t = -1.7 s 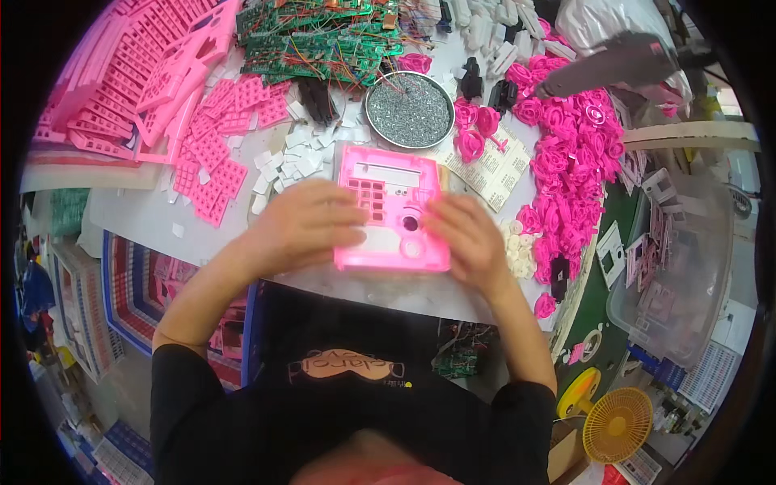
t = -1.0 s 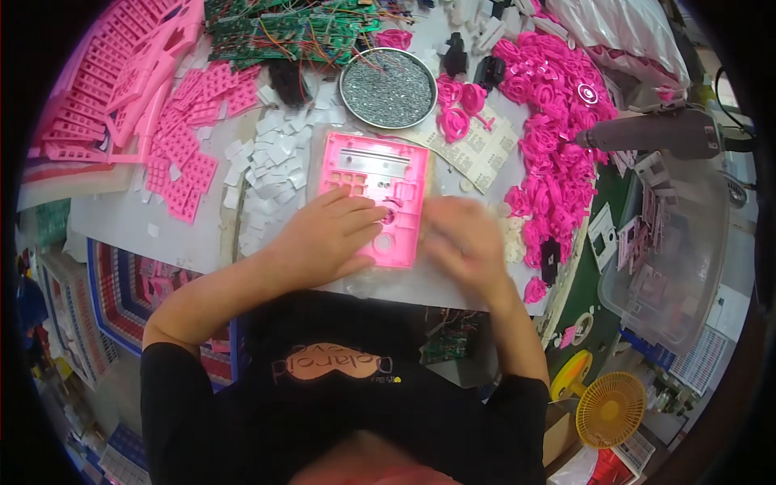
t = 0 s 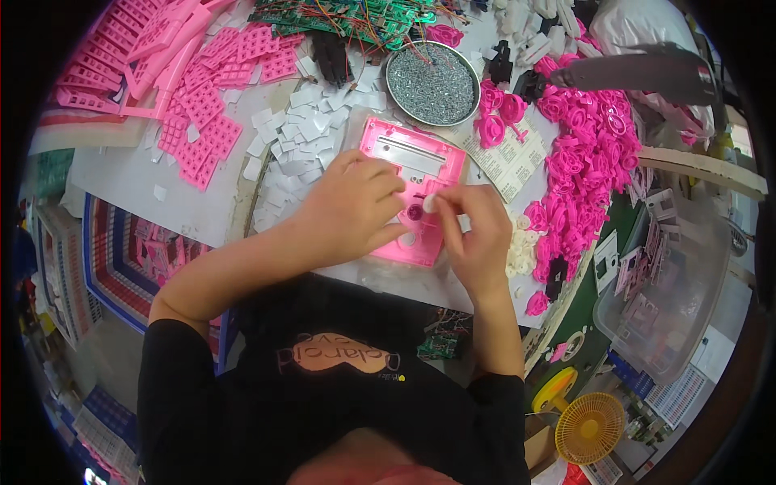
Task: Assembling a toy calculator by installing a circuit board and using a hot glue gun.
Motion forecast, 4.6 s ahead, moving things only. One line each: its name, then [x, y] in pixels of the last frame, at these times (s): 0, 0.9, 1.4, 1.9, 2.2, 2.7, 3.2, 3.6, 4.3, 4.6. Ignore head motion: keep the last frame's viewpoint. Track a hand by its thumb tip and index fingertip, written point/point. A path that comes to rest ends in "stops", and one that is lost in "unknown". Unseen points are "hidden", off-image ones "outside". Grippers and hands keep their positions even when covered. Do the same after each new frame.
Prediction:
gray electric screwdriver: [637, 75] [637, 75] [637, 75] [607, 227] [581, 288] [548, 250] [516, 229] [606, 239] [674, 80] [674, 80]
small white plastic disc: [430, 204] [420, 210] [415, 214] [415, 214] [415, 214] [415, 214] [415, 214] [415, 214] hidden hidden
pink button keypad: hidden hidden hidden hidden hidden hidden hidden hidden [343, 211] [351, 228]
left hand: [397, 223]/[403, 204] [408, 178]/[412, 159] [435, 99]/[424, 97] [415, 222]/[415, 217] [409, 238]/[416, 231] [406, 232]/[407, 222] [401, 233]/[405, 228] [260, 53]/[252, 44] [333, 192]/[352, 202] [333, 228]/[332, 236]
right hand: [439, 205]/[446, 196] [427, 211]/[435, 201] [636, 155]/[650, 134] [551, 242]/[564, 175] [518, 288]/[534, 247] [470, 229]/[487, 204] [440, 221]/[456, 190] [560, 226]/[573, 180] [372, 247]/[359, 233] [387, 221]/[386, 207]

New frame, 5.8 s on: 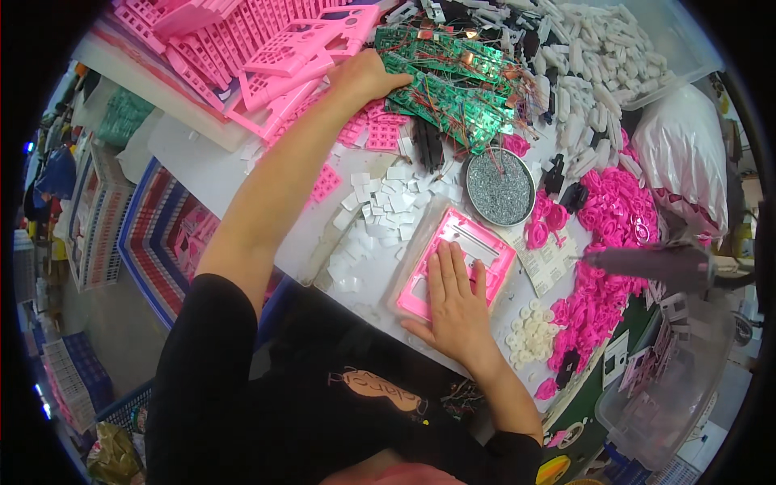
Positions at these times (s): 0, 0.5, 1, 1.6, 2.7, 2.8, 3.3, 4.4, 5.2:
brown-backed circuit board with wires: hidden [403, 61] outside [428, 167] [455, 263] [453, 263] [463, 242] [407, 232] [402, 292]
left hand: [404, 82]/[371, 71] [408, 66]/[385, 64] outside [402, 166]/[428, 143] [398, 228]/[405, 220] [398, 227]/[404, 218] [381, 285]/[397, 266] [405, 235]/[434, 227] [395, 300]/[407, 294]
right hand: [404, 322]/[440, 258] [441, 294]/[455, 253] [472, 209]/[434, 216] [465, 191]/[459, 191] [487, 280]/[476, 273] [485, 280]/[470, 269] [492, 272]/[482, 261] [473, 240]/[454, 256] [487, 375]/[483, 372]

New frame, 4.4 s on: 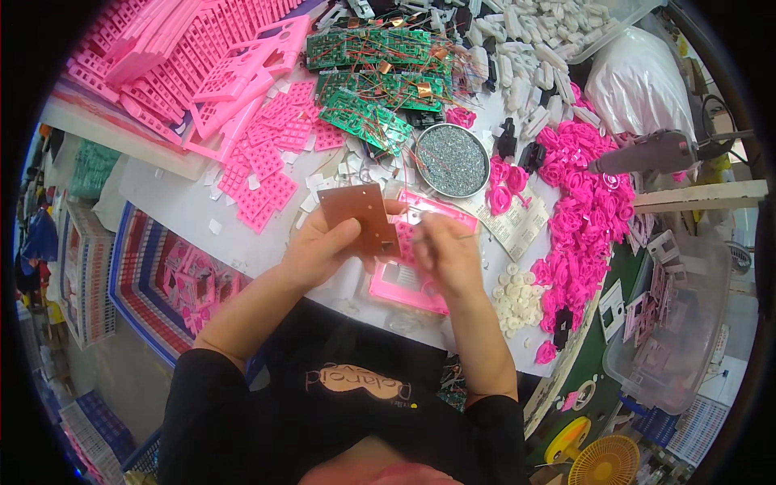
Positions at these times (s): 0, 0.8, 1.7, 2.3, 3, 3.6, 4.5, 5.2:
gray electric screwdriver: [646, 155] [646, 155] [646, 155] [646, 155] [646, 155] [646, 155] [539, 225] [483, 260]
brown-backed circuit board with wires: [360, 219] [370, 278] [420, 250] [412, 243] stops
left hand: [355, 221]/[385, 209] [364, 287]/[375, 280] [383, 321]/[400, 291] [388, 299]/[399, 266] [393, 285]/[396, 263] [483, 162]/[465, 157] [402, 268]/[402, 262] [392, 283]/[410, 226]
right hand: [427, 215]/[412, 234] [477, 347]/[473, 345] [430, 253]/[423, 232] [427, 236]/[442, 193] [401, 293]/[411, 259] [405, 290]/[411, 255] [474, 232]/[490, 182] [417, 263]/[436, 234]

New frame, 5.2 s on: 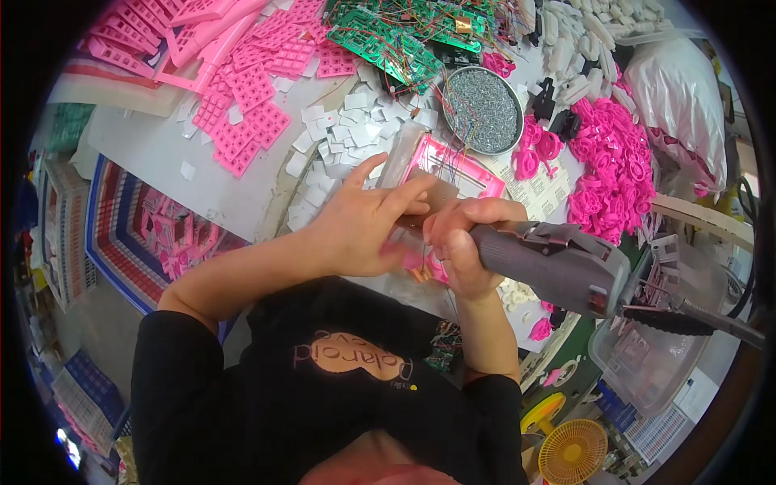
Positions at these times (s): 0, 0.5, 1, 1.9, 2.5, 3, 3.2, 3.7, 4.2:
gray electric screwdriver: [533, 257] [525, 259] [615, 283] [607, 341] [600, 323] [568, 236] [553, 238] [573, 284] [564, 256]
left hand: [399, 244]/[431, 183] [391, 229]/[433, 193] [483, 111]/[480, 112] [419, 257]/[419, 262] [424, 255]/[435, 249] [390, 210]/[375, 212] [396, 223]/[365, 218] [412, 242]/[404, 228] [415, 247]/[395, 212]
right hand: [447, 241]/[474, 207] [437, 243]/[462, 207] [559, 254]/[589, 215] [546, 353]/[591, 301] [554, 330]/[575, 278] [493, 198]/[520, 180] [474, 195]/[497, 182] [485, 274]/[513, 227] [458, 221]/[491, 189]

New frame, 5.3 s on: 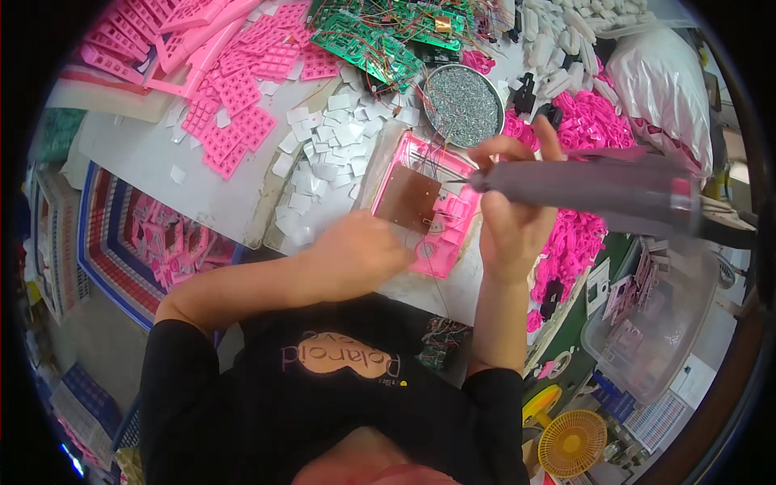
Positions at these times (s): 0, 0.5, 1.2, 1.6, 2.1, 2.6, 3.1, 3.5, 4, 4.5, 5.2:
gray electric screwdriver: [588, 188] [678, 179] stops
left hand: [398, 268]/[404, 261] [384, 230]/[394, 222] [385, 243]/[385, 236] [388, 240]/[385, 228] [382, 237]/[384, 223] [384, 234]/[385, 227] [400, 240]/[402, 236] [389, 225]/[391, 222] [387, 232]/[396, 222] [379, 235]/[391, 224] [345, 221]/[356, 191]
right hand: [479, 186]/[533, 126] [406, 234]/[400, 219] [403, 235]/[403, 226] [402, 234]/[404, 224] [405, 230]/[408, 222] [407, 232]/[414, 225] [414, 243]/[415, 232] [401, 249]/[407, 241] [402, 250]/[398, 236] [397, 247]/[392, 231] [398, 258]/[392, 231]

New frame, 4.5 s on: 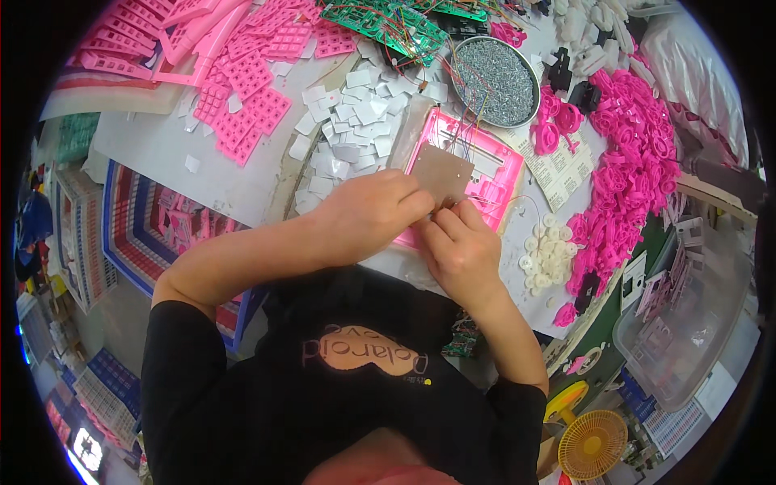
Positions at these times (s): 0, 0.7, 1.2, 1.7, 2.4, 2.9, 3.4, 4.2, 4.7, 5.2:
left hand: [407, 220]/[420, 208] [370, 205]/[381, 173] [425, 180]/[439, 174] [406, 223]/[428, 210] [416, 195]/[417, 185] [430, 236]/[434, 227] [419, 258]/[431, 251] [413, 262]/[437, 254] [419, 273]/[451, 263] [445, 117]/[445, 106]
right hand: [427, 233]/[421, 216] [429, 244]/[422, 216] [424, 247]/[417, 216] [424, 241]/[418, 213] [439, 256]/[418, 222] [452, 246]/[458, 225] [464, 266]/[470, 259] [475, 278]/[470, 262] [467, 151]/[481, 157] [436, 170]/[445, 164]

